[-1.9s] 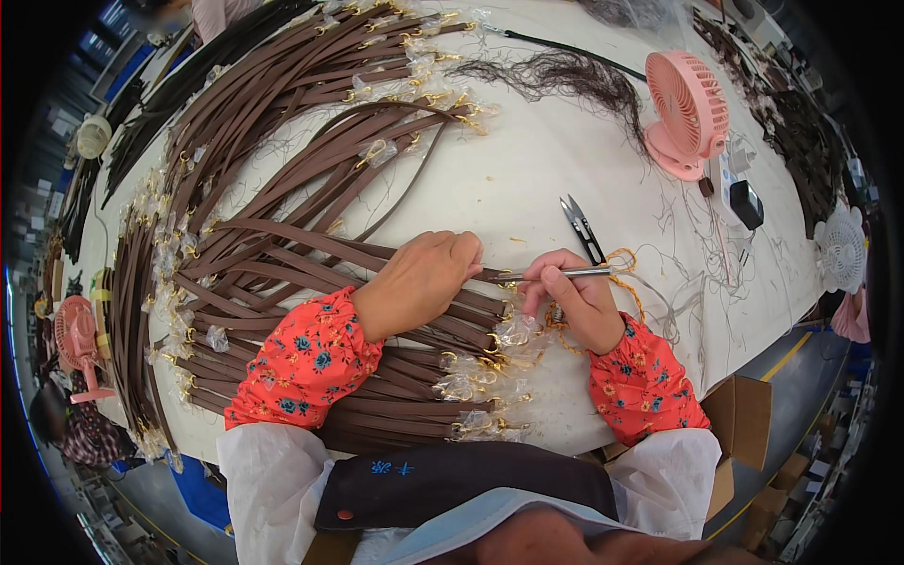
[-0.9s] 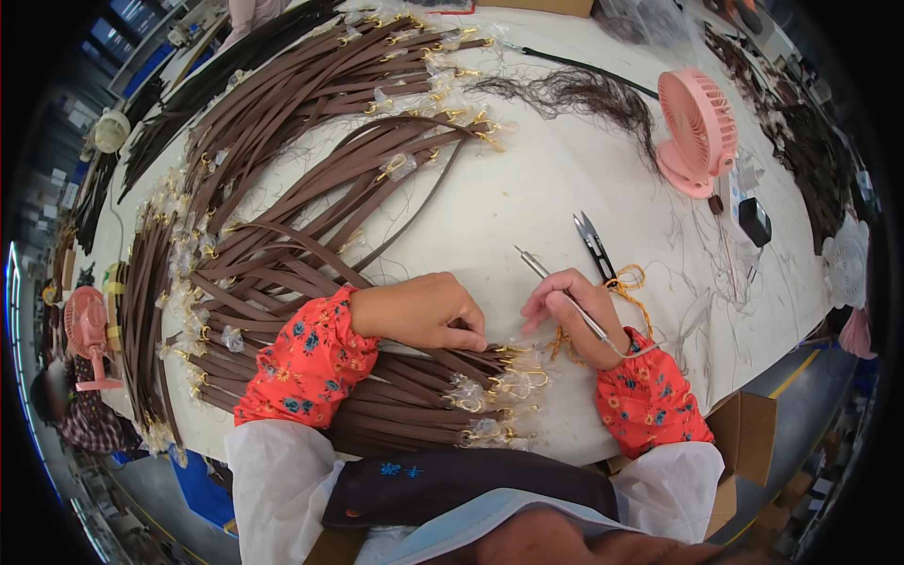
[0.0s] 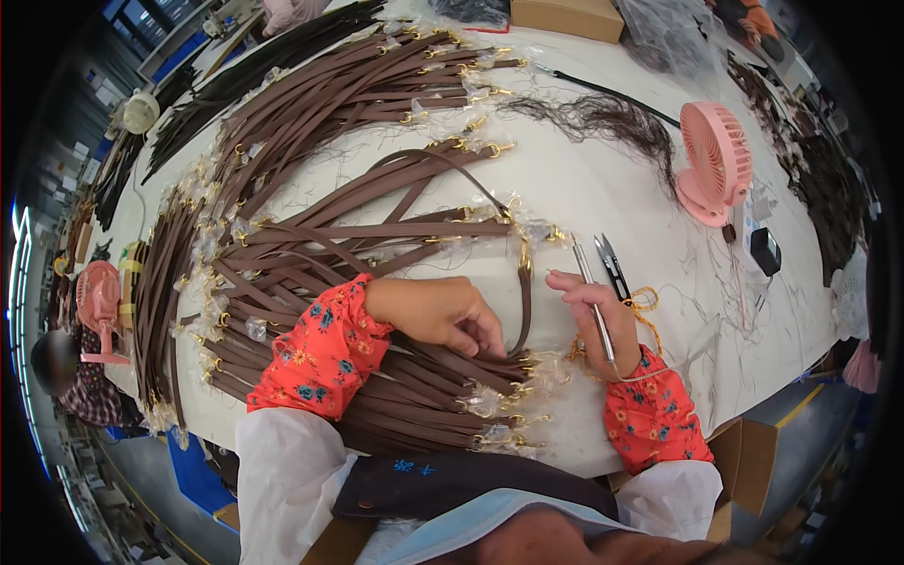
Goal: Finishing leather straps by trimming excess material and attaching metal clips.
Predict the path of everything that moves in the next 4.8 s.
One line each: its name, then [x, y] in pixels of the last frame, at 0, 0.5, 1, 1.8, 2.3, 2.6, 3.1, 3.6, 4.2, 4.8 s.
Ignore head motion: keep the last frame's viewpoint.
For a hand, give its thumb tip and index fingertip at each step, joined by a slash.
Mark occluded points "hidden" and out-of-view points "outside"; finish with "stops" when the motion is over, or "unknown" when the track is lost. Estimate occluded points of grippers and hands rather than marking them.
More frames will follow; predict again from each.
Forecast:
silver pen-shaped corded tool: [593, 299] [591, 298] [604, 294] [573, 296] [583, 272] [534, 255] [520, 251] [595, 277] [608, 284] [594, 302]
brown leather strap with gold clips: [441, 353] [392, 255] [403, 281] [412, 292] [395, 287] [377, 286] [369, 285] [382, 279] [406, 282] [402, 275]
left hand: [474, 357]/[499, 354] [410, 260]/[422, 240] [510, 301]/[522, 295] [504, 335]/[540, 317] [508, 335]/[544, 315] [513, 332]/[546, 314] [517, 331]/[552, 316] [509, 291]/[512, 283] [521, 306]/[528, 295] [513, 287]/[507, 283]
right hand: [576, 302]/[569, 295] [572, 300]/[567, 289] [589, 298]/[578, 278] [567, 301]/[545, 284] [581, 266]/[555, 262] [521, 251]/[503, 260] [506, 251]/[494, 259] [585, 277]/[574, 268] [598, 285]/[583, 262] [587, 295]/[564, 296]

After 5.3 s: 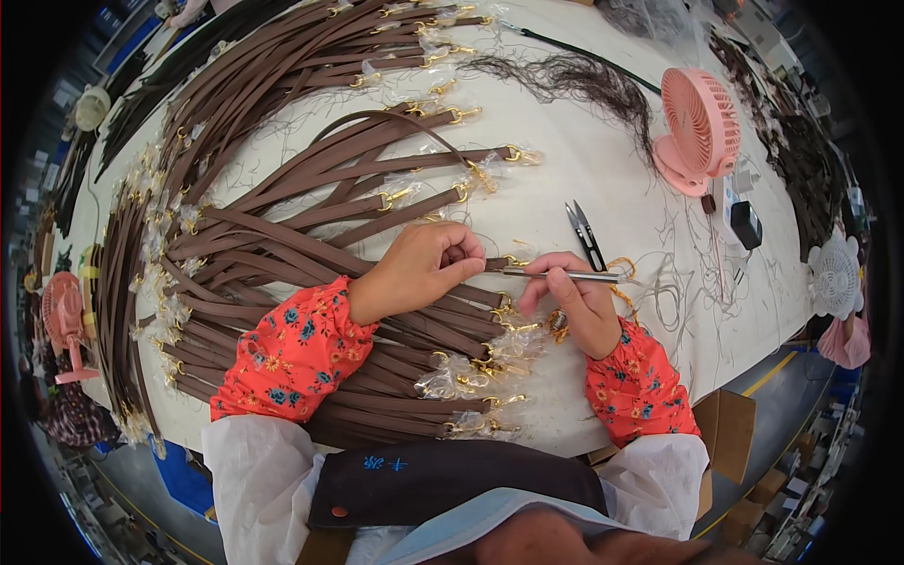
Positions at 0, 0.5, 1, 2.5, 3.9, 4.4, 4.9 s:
silver pen-shaped corded tool: [561, 275] [559, 276] hidden [560, 275] [584, 254] [568, 270] [562, 271]
left hand: [478, 267]/[472, 264] [477, 268]/[471, 265] [477, 270]/[471, 266] [478, 277]/[471, 271] [484, 282]/[508, 261] [476, 277]/[473, 269] [472, 293]/[471, 284]

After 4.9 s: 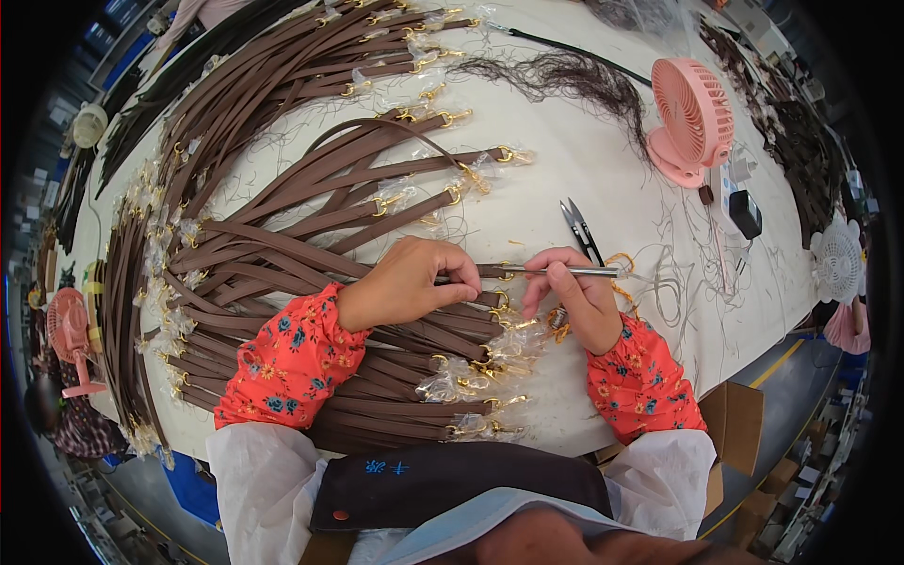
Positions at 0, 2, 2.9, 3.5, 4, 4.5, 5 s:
left hand: [470, 295]/[469, 287] [471, 307]/[467, 300] [473, 281]/[470, 264] [475, 281]/[468, 270] [472, 276]/[471, 270] [470, 280]/[473, 264] [464, 276]/[473, 255]

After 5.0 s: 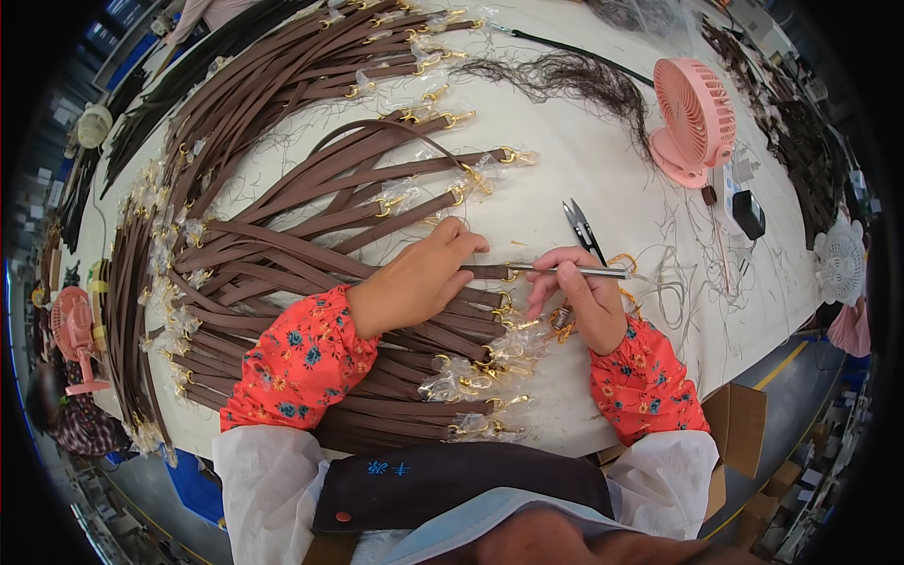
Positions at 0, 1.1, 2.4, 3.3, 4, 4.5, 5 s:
silver pen-shaped corded tool: [566, 270] [565, 274] [567, 276] [561, 280] [559, 280] [559, 280] [550, 293]
left hand: [468, 276]/[477, 256] [465, 274]/[464, 269] [464, 287]/[467, 280] [477, 310]/[475, 301] [478, 316]/[476, 307] [473, 318]/[473, 308] [466, 328]/[475, 319]
right hand: [564, 265]/[536, 266] [563, 271]/[536, 271] [567, 272]/[538, 272] [556, 275]/[532, 284] [554, 275]/[529, 284] [552, 275]/[528, 284] [539, 299]/[528, 292]

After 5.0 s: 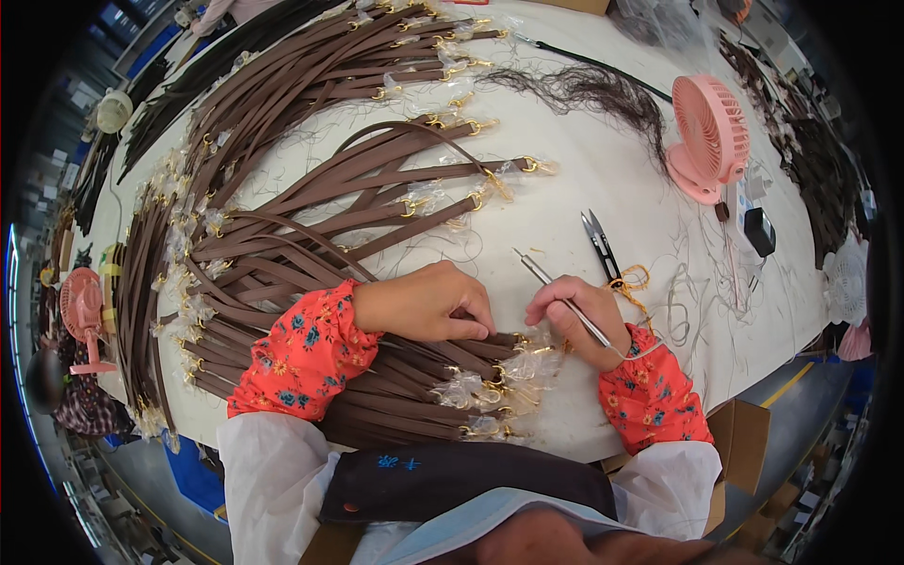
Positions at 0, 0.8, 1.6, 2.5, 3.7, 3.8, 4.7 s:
silver pen-shaped corded tool: [565, 299] [584, 289] [569, 294] [568, 297] [563, 299] [563, 299] [576, 289]
brown leather strap with gold clips: [356, 254] [370, 272] stops
left hand: [482, 330]/[490, 322] [469, 288]/[474, 285] [466, 289]/[478, 274] [484, 304]/[479, 298] [480, 318]/[475, 311] [480, 320]/[473, 312] [483, 300]/[478, 295]

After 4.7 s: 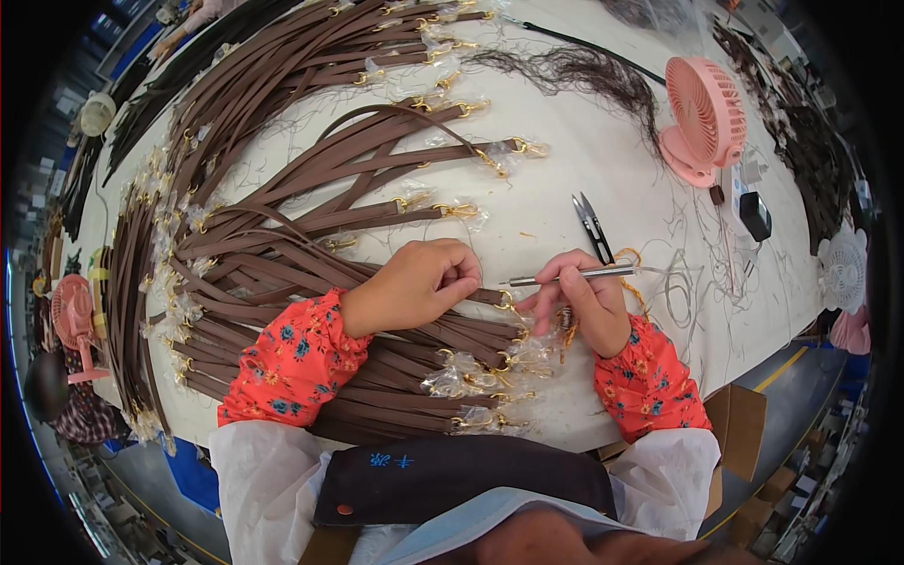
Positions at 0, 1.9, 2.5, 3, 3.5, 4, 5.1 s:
left hand: [473, 288]/[468, 283] [468, 314]/[463, 305] [463, 282]/[472, 270] [475, 297]/[473, 281] [475, 291]/[479, 284] [475, 277]/[472, 272] [477, 277]/[470, 274]

